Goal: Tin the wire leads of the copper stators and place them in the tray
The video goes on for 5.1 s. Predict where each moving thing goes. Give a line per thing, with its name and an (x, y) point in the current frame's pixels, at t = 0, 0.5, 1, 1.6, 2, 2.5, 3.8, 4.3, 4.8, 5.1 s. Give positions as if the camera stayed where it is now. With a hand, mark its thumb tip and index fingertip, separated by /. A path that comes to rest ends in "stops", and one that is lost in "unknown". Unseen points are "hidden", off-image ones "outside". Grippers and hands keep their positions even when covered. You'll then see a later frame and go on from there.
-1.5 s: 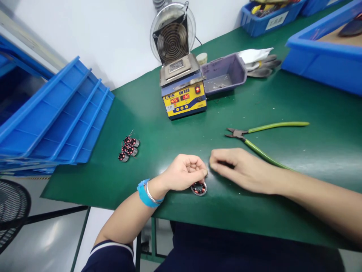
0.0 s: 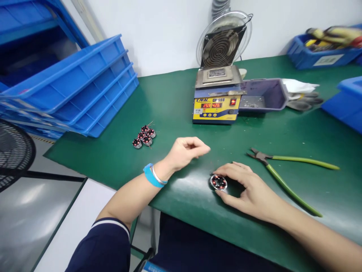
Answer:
copper-wound stator: (218, 182) (248, 137) (235, 41) (224, 51) (225, 53) (227, 47) outside hidden hidden hidden
copper-wound stator: (147, 141) (147, 141) (147, 141) (147, 141) (147, 141) (147, 141) (147, 141) (154, 140) (160, 139) (198, 156)
left hand: (214, 148)/(205, 152) (213, 151)/(207, 149) (211, 150)/(204, 145) (212, 151)/(205, 146) (211, 151)/(205, 146) (211, 150)/(206, 146) (189, 141)/(179, 135) unknown
right hand: (216, 186)/(213, 178) (237, 141)/(237, 134) (231, 23)/(233, 48) (220, 36)/(217, 52) (214, 50)/(220, 53) (218, 35)/(218, 41) outside unknown

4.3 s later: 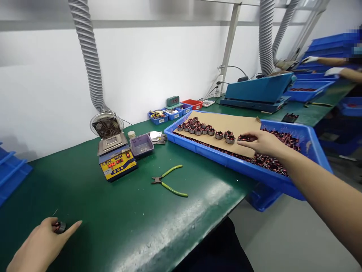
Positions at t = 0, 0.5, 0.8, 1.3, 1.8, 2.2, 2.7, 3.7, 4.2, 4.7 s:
copper-wound stator: (247, 139) (229, 138) (237, 142) (237, 142) (237, 142) (238, 142) (160, 191) (139, 193) (126, 155) (119, 133)
copper-wound stator: (64, 234) (76, 224) (121, 212) (128, 215) (129, 217) (130, 215) (128, 210) (126, 213) stops
right hand: (234, 142)/(238, 140) (217, 146)/(218, 140) (144, 227)/(140, 204) (142, 236)/(134, 210) (173, 167)/(171, 154) (230, 142)/(244, 139) (161, 195)/(158, 189) (134, 198)/(140, 189) unknown

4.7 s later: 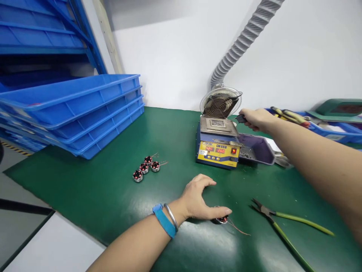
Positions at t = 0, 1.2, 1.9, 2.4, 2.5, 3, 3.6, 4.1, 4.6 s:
copper-wound stator: (242, 119) (274, 135) outside hidden hidden hidden hidden hidden hidden
copper-wound stator: (221, 218) (221, 218) (222, 219) (222, 223) (223, 224) (225, 228) (229, 227) (226, 231) (227, 236)
left hand: (232, 217)/(217, 185) (237, 232)/(223, 191) (231, 229)/(230, 218) (236, 231)/(229, 222) (237, 232)/(229, 223) (235, 220)/(227, 213) (233, 213)/(225, 209) (230, 214)/(225, 211) (229, 220)/(227, 215)
right hand: (237, 112)/(241, 121) (272, 131)/(265, 128) outside unknown

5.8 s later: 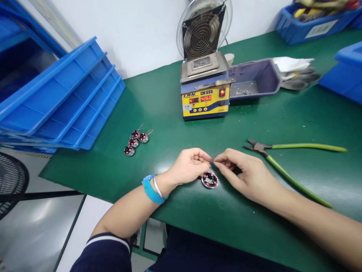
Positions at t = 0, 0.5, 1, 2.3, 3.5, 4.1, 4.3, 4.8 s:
left hand: (209, 167)/(210, 160) (211, 166)/(208, 161) (214, 162)/(208, 162) (216, 167)/(209, 164) (213, 161)/(210, 162) (221, 164)/(213, 164) (226, 166)/(215, 166) (223, 162)/(214, 166)
right hand: (217, 162)/(215, 166) (215, 163)/(215, 166) (217, 162)/(214, 148) (216, 164)/(215, 168) (227, 165)/(226, 167) (224, 164)/(222, 168) (223, 164)/(221, 167) (226, 166)/(230, 173)

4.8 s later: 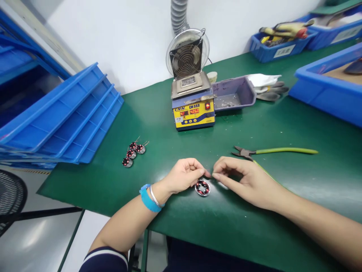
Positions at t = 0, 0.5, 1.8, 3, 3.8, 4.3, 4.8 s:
copper-wound stator: (202, 187) (203, 188) (202, 189) (201, 193) stops
left hand: (210, 169)/(204, 172) (213, 170)/(204, 173) (212, 169)/(204, 171) (213, 176)/(205, 176) stops
right hand: (212, 173)/(217, 179) (212, 170)/(212, 177) (214, 171)/(206, 173) (211, 175)/(211, 179) (208, 175)/(213, 184) (209, 173)/(214, 185) (218, 173)/(217, 179)

